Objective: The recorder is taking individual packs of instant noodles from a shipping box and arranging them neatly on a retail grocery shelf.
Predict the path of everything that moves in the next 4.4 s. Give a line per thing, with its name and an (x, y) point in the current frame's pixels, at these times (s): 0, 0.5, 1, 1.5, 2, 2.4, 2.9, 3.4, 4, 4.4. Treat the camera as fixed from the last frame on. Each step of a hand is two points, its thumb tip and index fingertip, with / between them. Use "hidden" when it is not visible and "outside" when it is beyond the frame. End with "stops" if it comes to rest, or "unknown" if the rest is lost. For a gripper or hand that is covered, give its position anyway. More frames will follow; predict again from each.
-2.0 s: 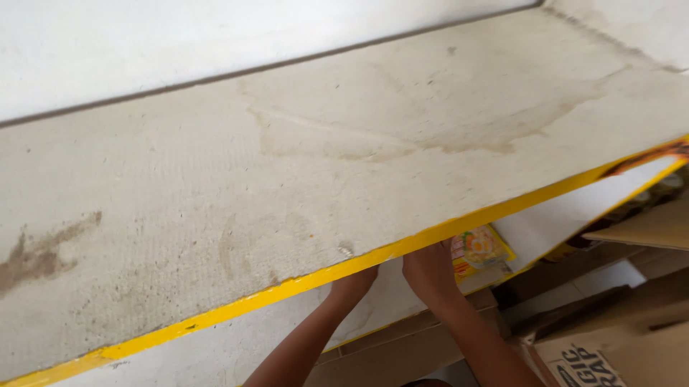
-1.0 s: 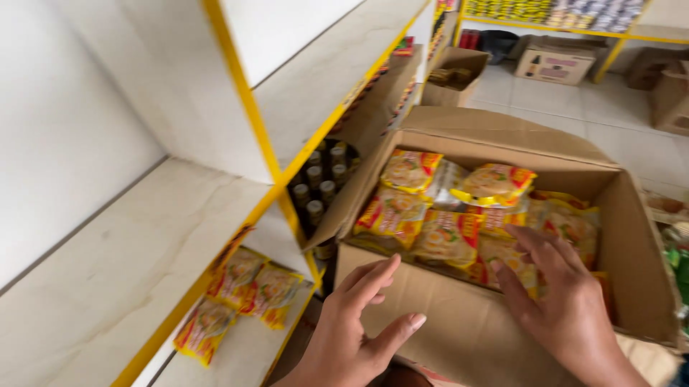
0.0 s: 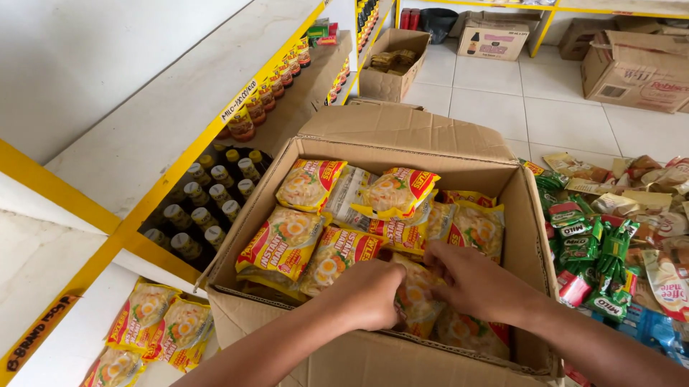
yellow instant noodle pack: (418, 296) (453, 285) (439, 258) (276, 342) outside outside outside outside stops
left hand: (392, 311)/(393, 288) (451, 314)/(430, 294) (407, 295)/(383, 241) outside outside outside outside outside outside/(168, 370) (386, 293)/(378, 244)
right hand: (429, 288)/(429, 259) (481, 273)/(474, 250) (473, 317)/(483, 253) outside/(298, 330) outside outside outside outside outside/(298, 340) (463, 276)/(477, 221)

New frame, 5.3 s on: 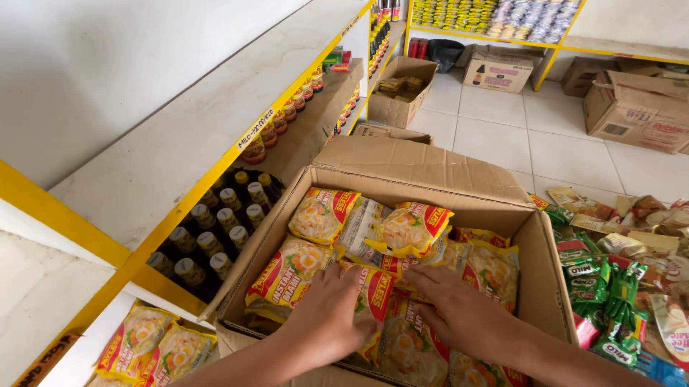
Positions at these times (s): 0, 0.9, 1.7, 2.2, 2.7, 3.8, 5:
yellow instant noodle pack: (368, 298) (398, 311) (294, 327) outside outside hidden outside
left hand: (376, 324)/(357, 267) (386, 310)/(357, 303) outside/(225, 346) outside outside outside outside/(230, 356)
right hand: (422, 308)/(409, 268) (429, 332)/(441, 329) (331, 375)/(321, 322) outside outside outside outside/(359, 344)

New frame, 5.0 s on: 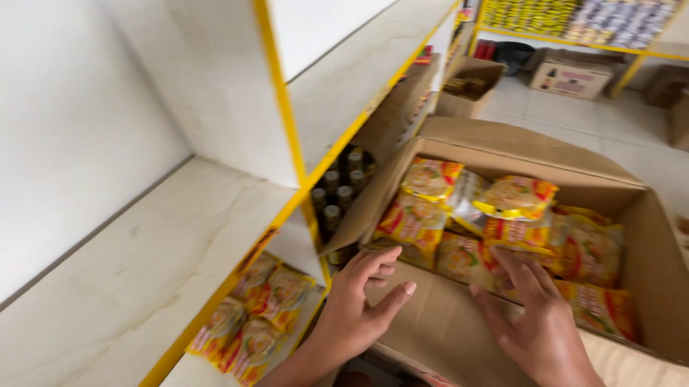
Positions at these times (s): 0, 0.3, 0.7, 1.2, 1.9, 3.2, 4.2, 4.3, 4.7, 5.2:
yellow instant noodle pack: (413, 221) (413, 221) (414, 219) (401, 229) (424, 223) (251, 346) (245, 343) stops
left hand: (411, 288)/(397, 249) (432, 233)/(412, 231) (429, 219)/(432, 221) (420, 224)/(426, 226) (427, 258)/(419, 228) outside outside/(199, 386) outside (286, 383)/(260, 366) (486, 314)/(457, 269)
right hand: (480, 291)/(501, 247) (498, 252)/(501, 215) (461, 228)/(449, 202) (439, 224)/(435, 222) (482, 236)/(474, 208) (264, 364)/(260, 344) (258, 351)/(244, 333) (259, 352)/(248, 330) (336, 365)/(328, 326) (556, 313)/(564, 266)

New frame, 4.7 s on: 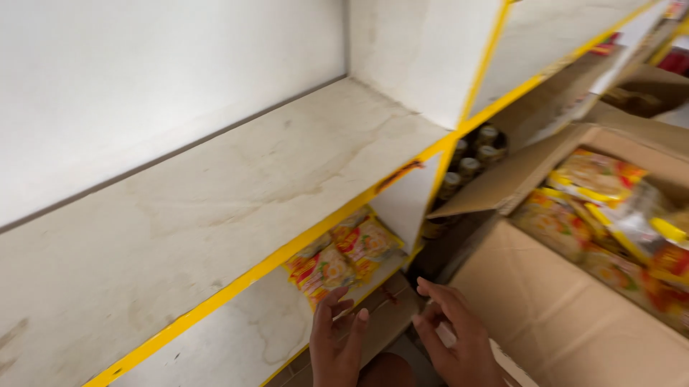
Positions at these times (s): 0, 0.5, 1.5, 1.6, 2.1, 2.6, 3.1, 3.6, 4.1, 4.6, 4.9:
yellow instant noodle pack: outside outside outside outside outside outside (436, 313) (351, 254) (338, 239) hidden hidden
left hand: (364, 313)/(344, 289) (645, 334)/(612, 275) outside outside outside outside (420, 374)/(397, 321) (344, 294)/(326, 263) (325, 244)/(324, 240) stops
right hand: (419, 319)/(423, 280) outside outside outside outside outside (490, 347)/(499, 302) (379, 264)/(382, 242) (352, 226)/(352, 216) (346, 228)/(346, 216) (337, 226)/(342, 213)

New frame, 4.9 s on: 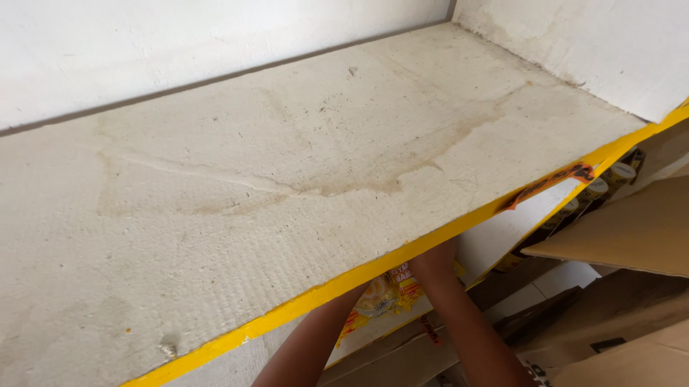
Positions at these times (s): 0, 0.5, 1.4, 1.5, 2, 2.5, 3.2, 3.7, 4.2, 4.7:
yellow instant noodle pack: outside outside outside outside outside outside outside (466, 335) (420, 267) (422, 268)
left hand: (385, 249)/(384, 242) (421, 285)/(417, 274) unknown
right hand: (404, 228)/(412, 212) (453, 270)/(466, 249) unknown

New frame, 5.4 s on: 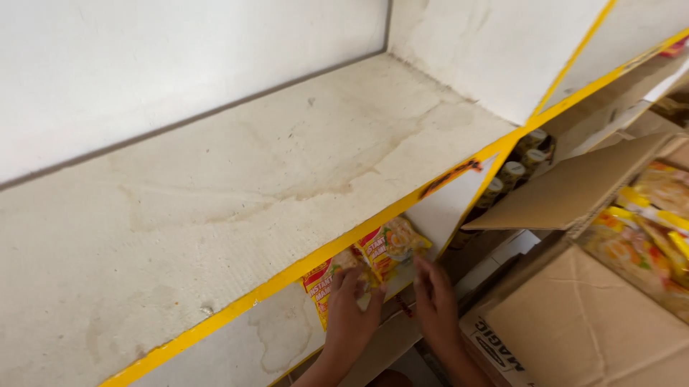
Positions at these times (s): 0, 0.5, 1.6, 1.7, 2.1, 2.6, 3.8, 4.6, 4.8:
yellow instant noodle pack: outside outside outside outside outside outside (348, 285) hidden hidden
left hand: (382, 288)/(363, 265) (580, 377)/(551, 318) outside outside outside outside (330, 324)/(312, 289) (295, 301)/(294, 296) (291, 303)/(290, 297)
right hand: (422, 282)/(421, 261) outside outside outside outside outside (386, 314)/(391, 268) (325, 274)/(324, 263) (322, 272)/(322, 260)

